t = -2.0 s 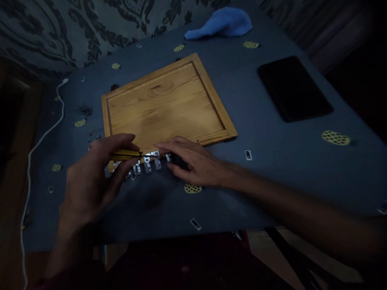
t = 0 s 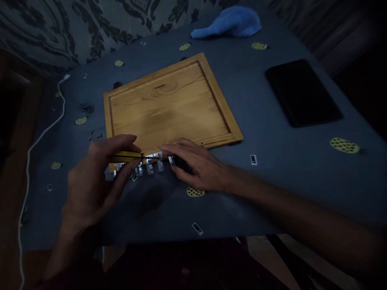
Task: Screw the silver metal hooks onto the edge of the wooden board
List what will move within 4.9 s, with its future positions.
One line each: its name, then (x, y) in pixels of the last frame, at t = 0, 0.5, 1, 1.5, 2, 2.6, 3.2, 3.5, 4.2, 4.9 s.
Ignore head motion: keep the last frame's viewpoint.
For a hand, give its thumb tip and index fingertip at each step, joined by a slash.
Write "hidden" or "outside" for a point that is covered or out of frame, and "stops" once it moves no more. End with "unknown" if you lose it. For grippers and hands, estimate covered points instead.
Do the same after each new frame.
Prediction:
yellow and black screwdriver: (134, 156) (137, 158) (137, 157) (130, 156) (121, 154) (132, 157) (138, 150) (141, 150) (143, 146) (142, 145)
left hand: (135, 162)/(132, 137) (140, 161)/(134, 145) (142, 160)/(136, 146) unknown

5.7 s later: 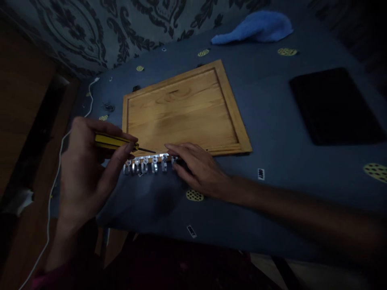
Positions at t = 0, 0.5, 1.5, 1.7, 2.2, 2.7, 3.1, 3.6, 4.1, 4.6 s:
yellow and black screwdriver: (121, 143) (137, 147) (145, 151) (145, 149) (144, 146) (143, 151) (128, 140) (139, 147) (149, 148) (153, 146)
left hand: (133, 145)/(120, 134) (141, 149)/(133, 139) (152, 155)/(149, 147) (152, 153)/(146, 142) (152, 147)/(143, 140) (148, 152)/(138, 143) (134, 141)/(125, 123) (143, 147)/(137, 133) (152, 148)/(148, 136) (154, 150)/(160, 127)
right hand: (175, 164)/(161, 147) (174, 163)/(161, 146) (171, 163)/(161, 147) (172, 163)/(161, 147) (173, 164)/(161, 148) (173, 163)/(161, 145) (177, 161)/(165, 140) (183, 160)/(172, 142) stops

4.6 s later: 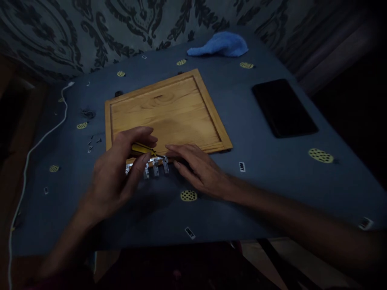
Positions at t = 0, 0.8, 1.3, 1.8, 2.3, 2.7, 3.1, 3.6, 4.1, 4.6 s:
yellow and black screwdriver: (147, 151) (150, 152) (125, 155) (140, 162) (120, 165) (112, 170) (102, 175) (97, 156) (133, 138) (144, 136)
left hand: (148, 155)/(153, 131) (154, 155)/(152, 145) (134, 158)/(127, 142) (142, 165)/(137, 149) (125, 165)/(114, 151) unknown
right hand: (175, 164)/(161, 147) (174, 164)/(163, 148) (176, 164)/(162, 147) (177, 164)/(164, 147) (170, 177)/(159, 150) (163, 173)/(159, 148) (165, 172)/(157, 148) (164, 172)/(157, 150) (166, 171)/(159, 150) (168, 170)/(159, 150)

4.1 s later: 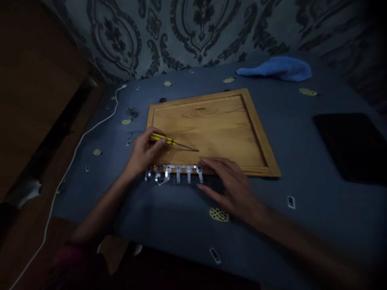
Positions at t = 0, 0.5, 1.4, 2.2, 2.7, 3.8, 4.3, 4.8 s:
yellow and black screwdriver: (172, 142) (182, 143) stops
left hand: (167, 140)/(164, 136) (124, 131)/(125, 131) (129, 137)/(128, 137) (195, 165)/(194, 168) (199, 168)/(195, 170) (200, 167)/(198, 168) (202, 167)/(200, 166) (205, 166)/(202, 167)

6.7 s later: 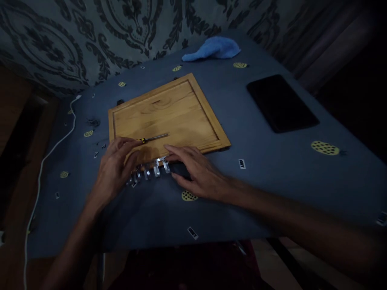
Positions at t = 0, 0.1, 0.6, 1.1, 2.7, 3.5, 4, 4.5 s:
yellow and black screwdriver: (144, 140) (144, 140) (139, 140) (118, 147) (143, 153) stops
left hand: (139, 151)/(144, 143) (134, 146)/(137, 138) (131, 146)/(131, 144) (111, 138)/(106, 135) (147, 152)/(141, 135) (147, 156)/(138, 126) unknown
right hand: (174, 172)/(161, 146) (174, 172)/(161, 146) (175, 172)/(161, 146) (174, 172)/(160, 146) (174, 172)/(157, 150) (174, 174)/(160, 153) (169, 182)/(158, 153) (172, 176)/(160, 153)

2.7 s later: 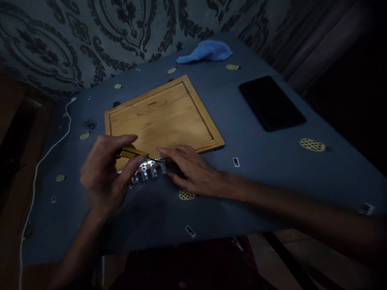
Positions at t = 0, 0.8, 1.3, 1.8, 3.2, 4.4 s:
left hand: (143, 153)/(136, 136) (143, 156)/(133, 128) unknown
right hand: (170, 172)/(153, 151) (171, 174)/(156, 154) (167, 181)/(154, 153) (169, 176)/(157, 153) (172, 172)/(156, 152) (171, 172)/(155, 152)

